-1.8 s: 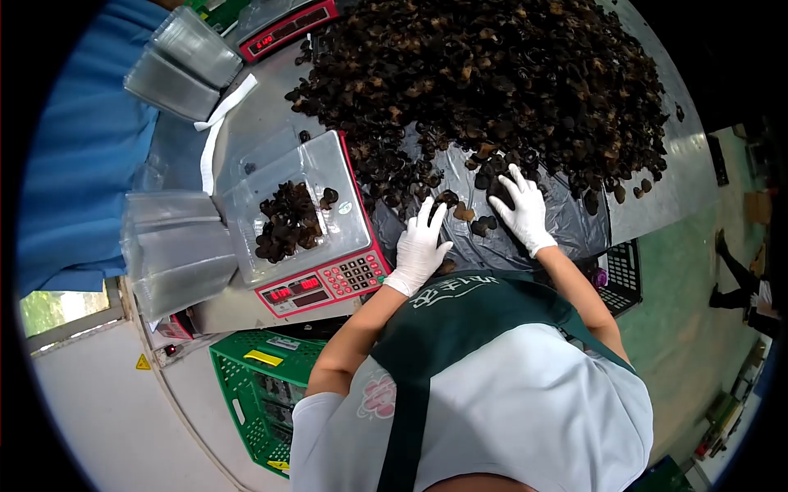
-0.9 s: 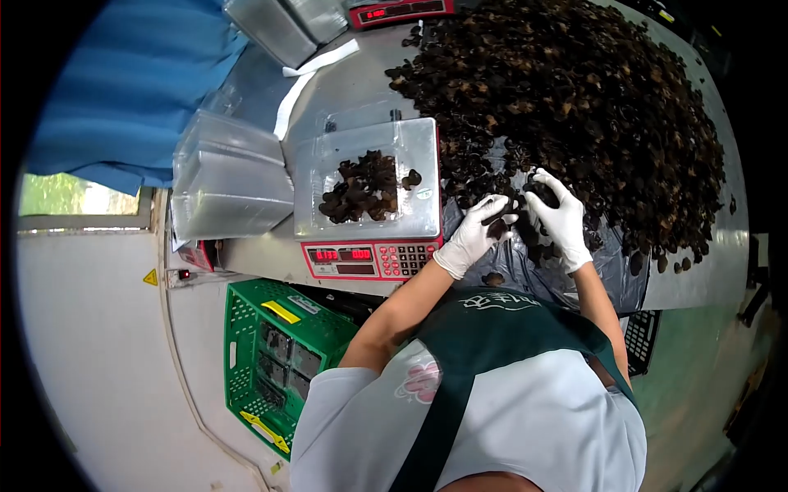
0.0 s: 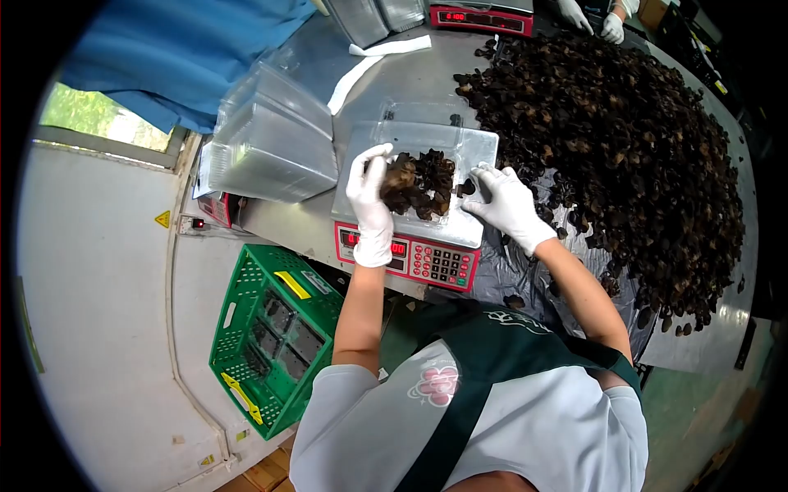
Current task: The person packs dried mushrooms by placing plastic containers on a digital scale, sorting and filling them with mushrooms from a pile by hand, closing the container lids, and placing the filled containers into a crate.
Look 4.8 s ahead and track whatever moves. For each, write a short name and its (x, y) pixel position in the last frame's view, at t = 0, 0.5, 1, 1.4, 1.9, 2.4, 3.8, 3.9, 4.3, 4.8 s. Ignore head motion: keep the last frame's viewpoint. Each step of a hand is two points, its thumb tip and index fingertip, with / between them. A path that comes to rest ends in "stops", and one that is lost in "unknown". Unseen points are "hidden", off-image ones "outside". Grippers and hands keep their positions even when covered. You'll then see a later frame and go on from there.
clear plastic clamshell container: (416, 172) (416, 172) (416, 172) (418, 179) (449, 187) (444, 190) (446, 208) (446, 210) (440, 234) (359, 313)
left hand: (379, 158)/(385, 149) (331, 163)/(335, 157) (346, 185)/(345, 174) (369, 208)/(364, 184) (394, 224)/(384, 198) (381, 191)/(374, 173) (397, 237)/(401, 231) (401, 238)/(402, 232) (399, 259)/(392, 236) (350, 286)/(313, 279)
right hand: (468, 206)/(477, 170) (507, 184)/(505, 175) (574, 222)/(577, 213) (574, 230)/(579, 217) (552, 198)/(557, 183) (466, 190)/(455, 155) (497, 237)/(498, 232) (496, 237)/(498, 233) (497, 251)/(502, 242) (441, 267)/(435, 271)

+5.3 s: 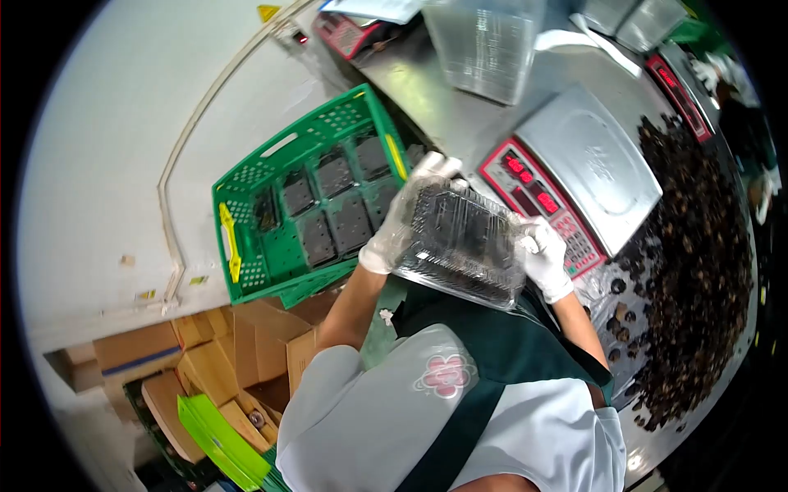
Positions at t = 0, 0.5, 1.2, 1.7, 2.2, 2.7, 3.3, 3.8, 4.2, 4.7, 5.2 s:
clear plastic clamshell container: (462, 244) (267, 214) (249, 232) hidden hidden hidden hidden hidden hidden hidden hidden
clear plastic clamshell container: hidden hidden hidden outside outside (611, 169) (613, 160) stops
left hand: (436, 193)/(444, 156) (263, 210)/(272, 210) (333, 83)/(323, 66) (460, 18)/(462, 9) (557, 62)/(562, 55) (608, 237)/(628, 222) (603, 329)/(630, 314) (691, 264)/(704, 242) (683, 282)/(707, 266) (631, 304)/(647, 302) (660, 284)/(664, 271)
right hand: (514, 234)/(521, 237) (455, 226)/(455, 221) (479, 222)/(480, 218) (551, 265)/(553, 265) (591, 320)/(590, 317) (610, 364)/(626, 370) (617, 332)/(642, 333) (702, 305)/(715, 308) (679, 289)/(699, 289) (633, 319)/(644, 311) (674, 308)/(685, 300)

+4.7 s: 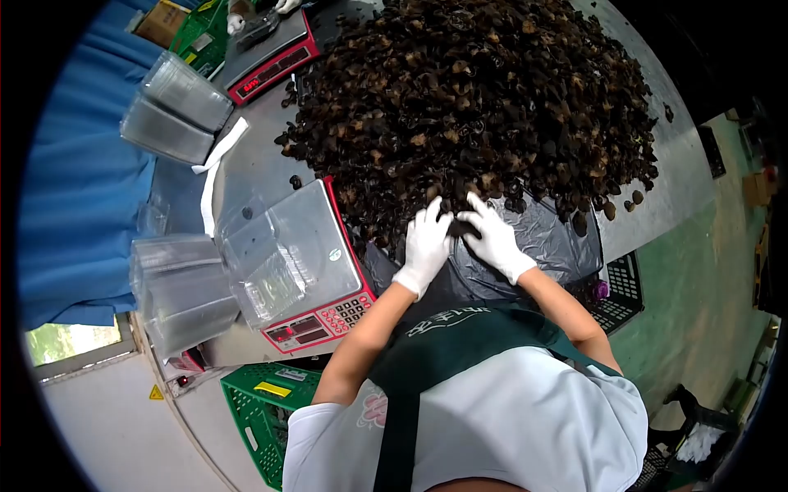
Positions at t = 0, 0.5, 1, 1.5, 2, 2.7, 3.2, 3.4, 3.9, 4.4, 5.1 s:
handful of dried mushrooms: hidden hidden hidden (444, 258) (450, 273) (459, 274) (436, 267) (379, 257) (255, 289) (271, 285) (271, 285)
left hand: (446, 235)/(451, 213) (419, 207)/(405, 195) (451, 265)/(444, 237) (427, 241)/(416, 215) (440, 305)/(434, 274) (444, 307)/(436, 249) (430, 276)/(427, 236) (380, 272)/(368, 223) (256, 303)/(237, 268) (284, 268)/(279, 250) (427, 264)/(429, 256)
right hand: (468, 235)/(461, 217) (467, 173)/(465, 146) (458, 257)/(462, 230) (468, 249)/(474, 209) (464, 295)/(462, 260) (488, 304)/(484, 241) (444, 285)/(432, 238) (394, 274)/(368, 224) (269, 299)/(251, 274) (426, 202)/(413, 187) (601, 279)/(607, 274)

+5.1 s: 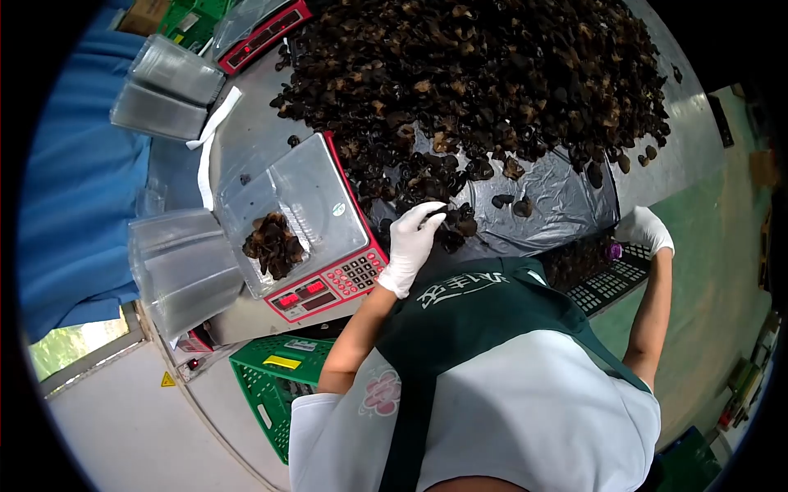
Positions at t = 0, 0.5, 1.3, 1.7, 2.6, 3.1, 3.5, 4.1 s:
handful of dried mushrooms: hidden hidden (455, 222) (443, 227) (450, 232) (473, 228) (485, 207) (235, 237)
left hand: (438, 215)/(440, 206) (472, 244)/(464, 213) (428, 218)/(421, 189) (432, 239)/(431, 226) (436, 245)/(416, 210) (468, 260)/(474, 201) (469, 217)/(471, 204) (247, 228)/(227, 219)
right hand: (619, 234)/(625, 229) (457, 241)/(445, 225) (501, 203)/(497, 183) (459, 236)/(450, 205) (521, 211)/(524, 207) (505, 226)/(505, 188) (514, 208)/(515, 181) (493, 214)/(490, 181)

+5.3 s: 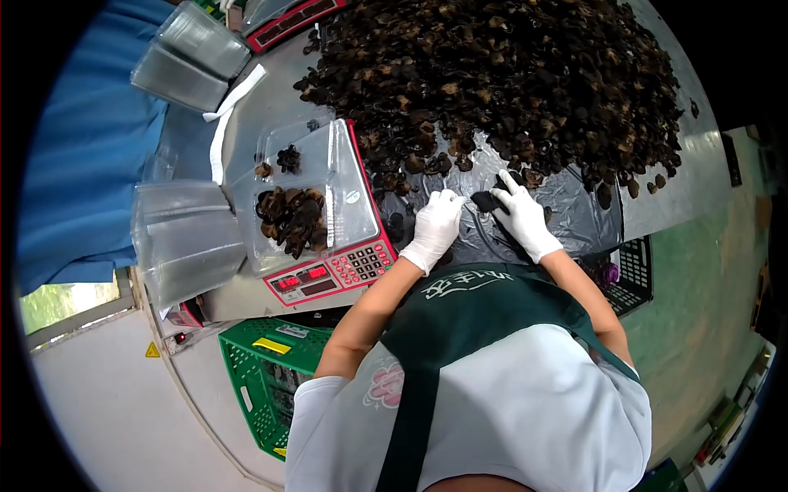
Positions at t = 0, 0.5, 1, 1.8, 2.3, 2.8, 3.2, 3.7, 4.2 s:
clear plastic clamshell container: (291, 207) (291, 207) (291, 207) (291, 207) (281, 213) (304, 208) (305, 203) stops
handful of dried mushrooms: (483, 202) (441, 208) (371, 229) hidden hidden hidden hidden hidden hidden
left hand: (460, 214)/(463, 196) (423, 186)/(445, 184) (356, 201)/(379, 193) (235, 245)/(232, 239) (255, 247)/(253, 235) (288, 261)/(275, 246) (249, 213)/(251, 201) (263, 210)/(239, 194) (261, 192)/(263, 188)
right hand: (495, 213)/(493, 193) (444, 186)/(445, 166) (446, 146)/(448, 139) (609, 229)/(610, 225) (438, 265)/(419, 263) (418, 158)/(404, 134) (324, 183)/(325, 167) (413, 130)/(416, 119) (406, 133)/(399, 129)

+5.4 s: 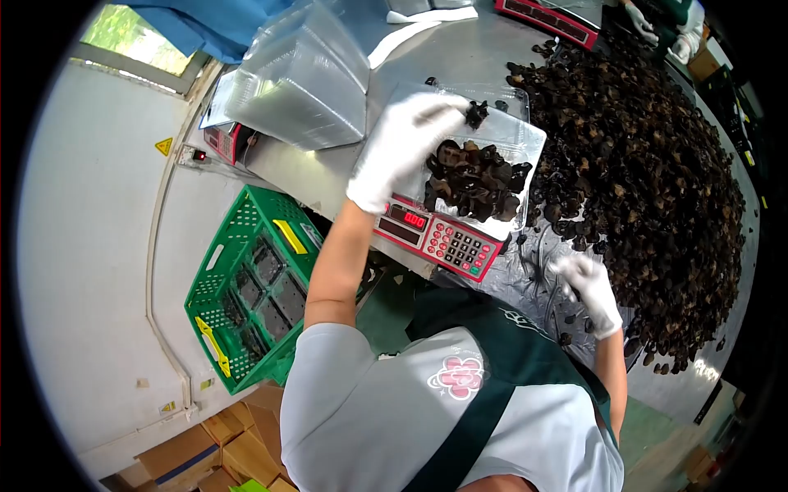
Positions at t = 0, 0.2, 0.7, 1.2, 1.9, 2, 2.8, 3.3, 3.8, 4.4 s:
clear plastic clamshell container: (478, 166) (478, 166) (480, 160) (477, 179) (472, 183) (473, 183) (454, 260) (366, 281) (290, 265) (255, 262)
left hand: (459, 121)/(463, 105) (407, 95)/(411, 92) (411, 73)/(435, 82) (392, 152)/(425, 130) (418, 211)/(417, 196) (418, 207)/(421, 203) (411, 229)/(403, 207) (319, 263)/(295, 251) (253, 283)/(269, 264) (231, 263)/(244, 263)
right hand: (561, 268)/(555, 268) (594, 359)/(592, 359) (578, 278)/(578, 271) (518, 203)/(516, 174) (524, 215)/(520, 218) (523, 218)/(521, 220) (525, 241)/(521, 240) (415, 251)/(403, 249) (335, 304)/(335, 286) (332, 281)/(336, 275)

